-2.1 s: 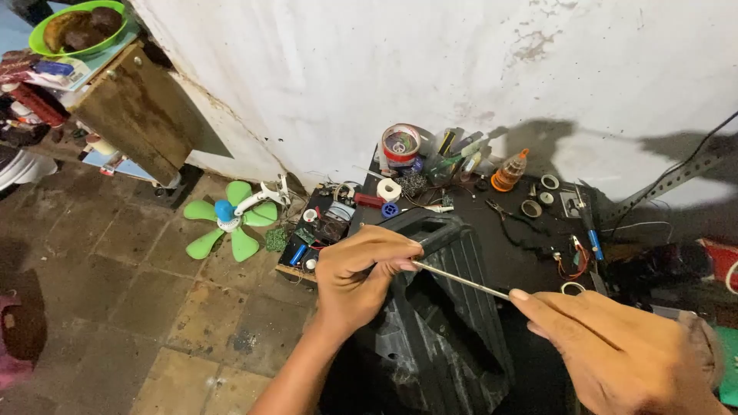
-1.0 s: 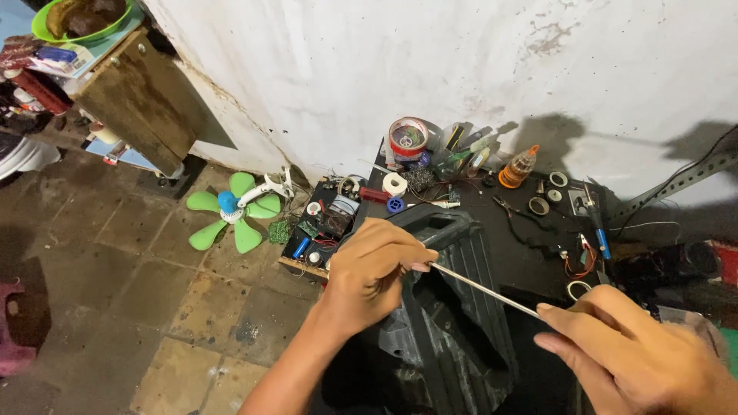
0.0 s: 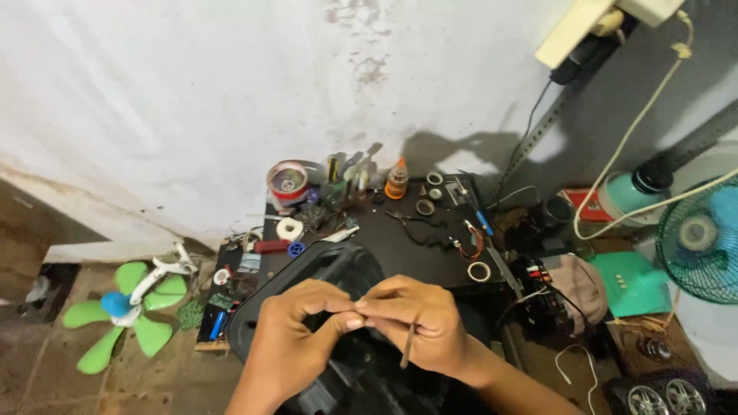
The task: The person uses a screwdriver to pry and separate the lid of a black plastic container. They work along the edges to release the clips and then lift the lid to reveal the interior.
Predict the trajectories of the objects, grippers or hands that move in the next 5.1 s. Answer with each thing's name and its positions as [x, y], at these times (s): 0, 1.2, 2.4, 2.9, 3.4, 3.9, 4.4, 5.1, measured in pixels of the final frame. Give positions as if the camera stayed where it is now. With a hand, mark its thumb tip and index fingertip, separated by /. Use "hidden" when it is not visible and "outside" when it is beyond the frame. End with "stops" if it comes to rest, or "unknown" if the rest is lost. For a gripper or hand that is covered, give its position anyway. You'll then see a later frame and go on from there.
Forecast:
black plastic container: [340, 352] [343, 317] [318, 360] [298, 348] [304, 338] [309, 336] [316, 336] [317, 336]
long screwdriver with amber handle: [409, 342] [449, 178] [309, 354] [269, 332] [288, 335] [314, 342] [296, 343] [297, 343]
left hand: [361, 310]/[363, 315] [309, 319]/[301, 302] [234, 364]/[224, 314] [226, 362]/[219, 315] [226, 359]/[223, 315] [227, 356]/[226, 316] stops
right hand: [368, 317]/[358, 306] [448, 191]/[448, 188] [328, 378]/[323, 360] [282, 350]/[281, 339] [304, 354]/[296, 348] [334, 372]/[317, 342] [306, 362]/[309, 351] [308, 358]/[310, 347]

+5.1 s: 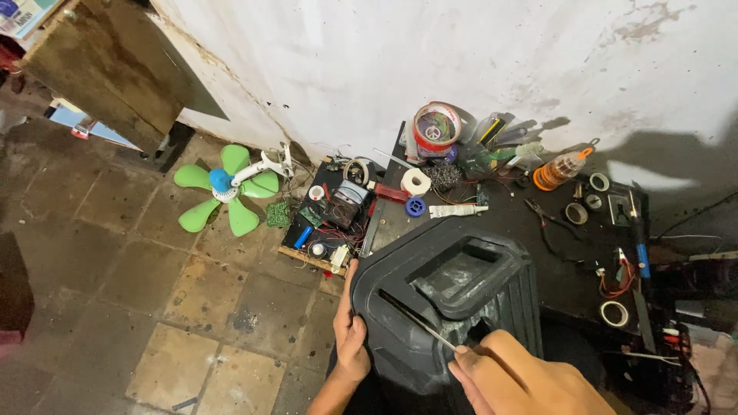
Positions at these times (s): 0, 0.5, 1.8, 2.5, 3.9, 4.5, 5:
black plastic container: [444, 325] [445, 325] [441, 324] [441, 325] [445, 330] [451, 338] [447, 341]
long screwdriver with amber handle: [450, 345] [448, 341] [443, 334] [450, 333] [460, 316] [473, 321] [476, 323]
left hand: [358, 314]/[352, 265] [358, 314]/[352, 264] [357, 315]/[352, 265] [355, 311]/[356, 264] [371, 246]/[379, 269] [370, 250]/[379, 270] [365, 254]/[375, 275]
right hand: [460, 368]/[467, 358] [458, 362]/[464, 346] [475, 343]/[466, 360] [476, 353]/[474, 352] [490, 348]/[480, 326] [490, 341]/[500, 340] [478, 341]/[491, 323]

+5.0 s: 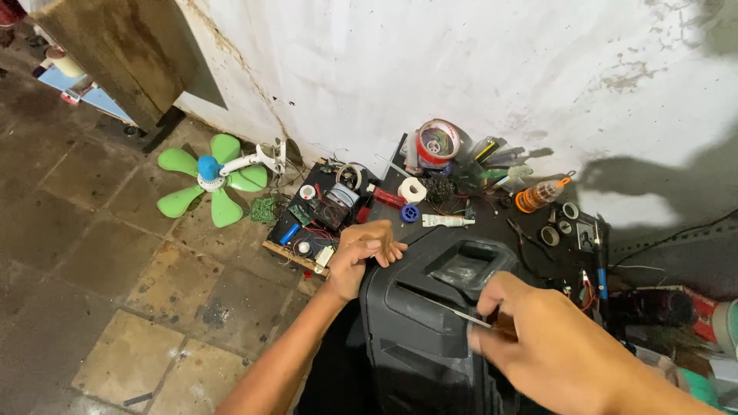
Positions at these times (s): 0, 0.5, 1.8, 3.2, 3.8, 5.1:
long screwdriver with amber handle: [473, 319] [466, 308] [482, 310] [468, 302] stops
right hand: [474, 335]/[486, 320] [481, 315]/[494, 331] [478, 328]/[488, 321] [497, 338]/[485, 317] [488, 325]/[488, 305] [474, 313]/[488, 318]

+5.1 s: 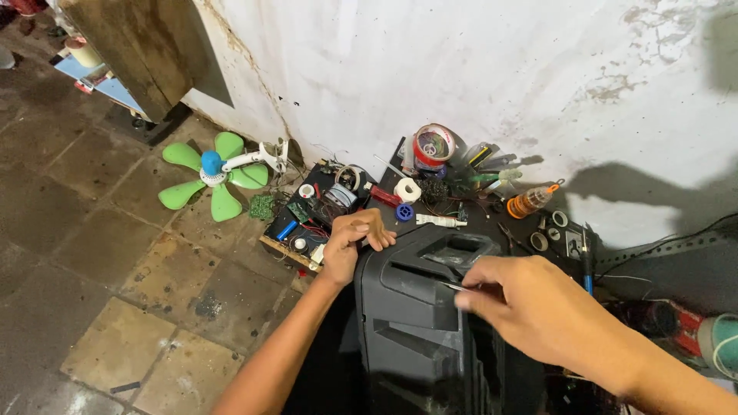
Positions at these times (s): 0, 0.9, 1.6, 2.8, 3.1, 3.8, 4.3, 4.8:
black plastic container: [434, 323] [434, 328] [439, 333] [441, 323] [448, 337] [448, 329] stops
long screwdriver with amber handle: [459, 288] [475, 287] [473, 288] outside outside outside outside outside
left hand: [365, 226]/[381, 249] [371, 234]/[382, 251] [364, 238]/[383, 251] [385, 276]/[391, 251] [366, 346]/[348, 367] [361, 362]/[344, 389] [361, 362]/[352, 383] [363, 366]/[361, 377]
right hand: [460, 299]/[473, 305] [493, 246]/[513, 279] [485, 292]/[501, 298] outside outside outside outside outside

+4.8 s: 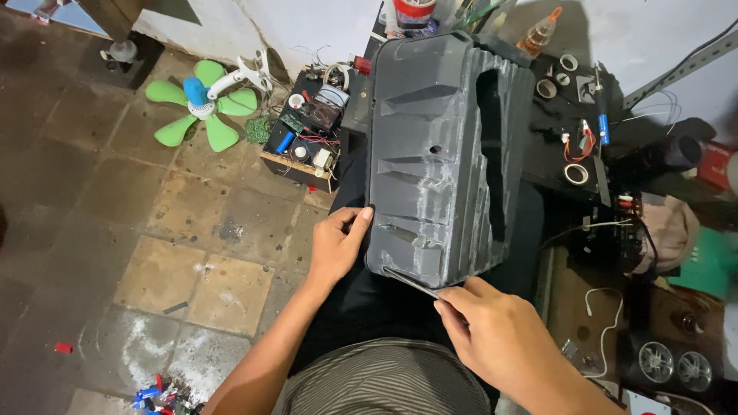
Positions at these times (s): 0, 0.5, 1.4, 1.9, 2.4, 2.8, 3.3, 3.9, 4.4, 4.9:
long screwdriver with amber handle: [431, 293] [434, 291] [427, 284] [448, 282] [465, 303] [465, 311] [446, 299] [445, 295] [437, 294] [444, 297]
left hand: [369, 213]/[370, 229] [369, 207]/[361, 235] [368, 207]/[360, 234] [445, 316]/[450, 283] [475, 309]/[475, 305] [463, 311]/[474, 306] [375, 251]/[348, 210] [371, 243]/[367, 215] stops
right hand: [442, 307]/[440, 304] [445, 299]/[449, 309] [468, 309]/[457, 309] [467, 284]/[467, 286] [482, 311]/[517, 338] [470, 329]/[480, 323] [450, 306]/[482, 331] [453, 308]/[466, 312] [443, 300]/[475, 323] [435, 312]/[474, 320]

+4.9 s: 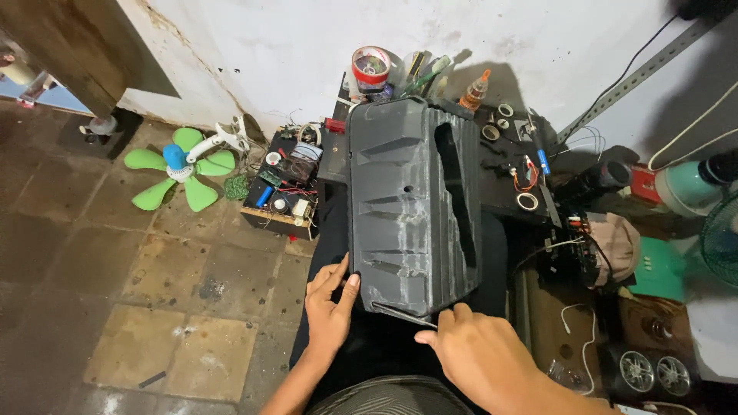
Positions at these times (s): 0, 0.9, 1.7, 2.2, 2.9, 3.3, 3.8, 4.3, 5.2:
long screwdriver with amber handle: [427, 324] [421, 320] [465, 189] [448, 177] [455, 175] [463, 187] [459, 334] [427, 320] [422, 320]
left hand: [355, 280]/[348, 256] [354, 279]/[348, 255] [354, 269]/[348, 244] [352, 241]/[355, 222] [351, 242]/[357, 220] [353, 256]/[349, 228] [390, 323]/[346, 253] stops
right hand: [419, 339]/[456, 342] [426, 323]/[447, 333] [432, 209]/[453, 186] [408, 204]/[435, 205] [418, 204]/[434, 194] [432, 211]/[451, 189] [477, 358]/[471, 340] [444, 334]/[444, 327] [431, 336]/[438, 341]

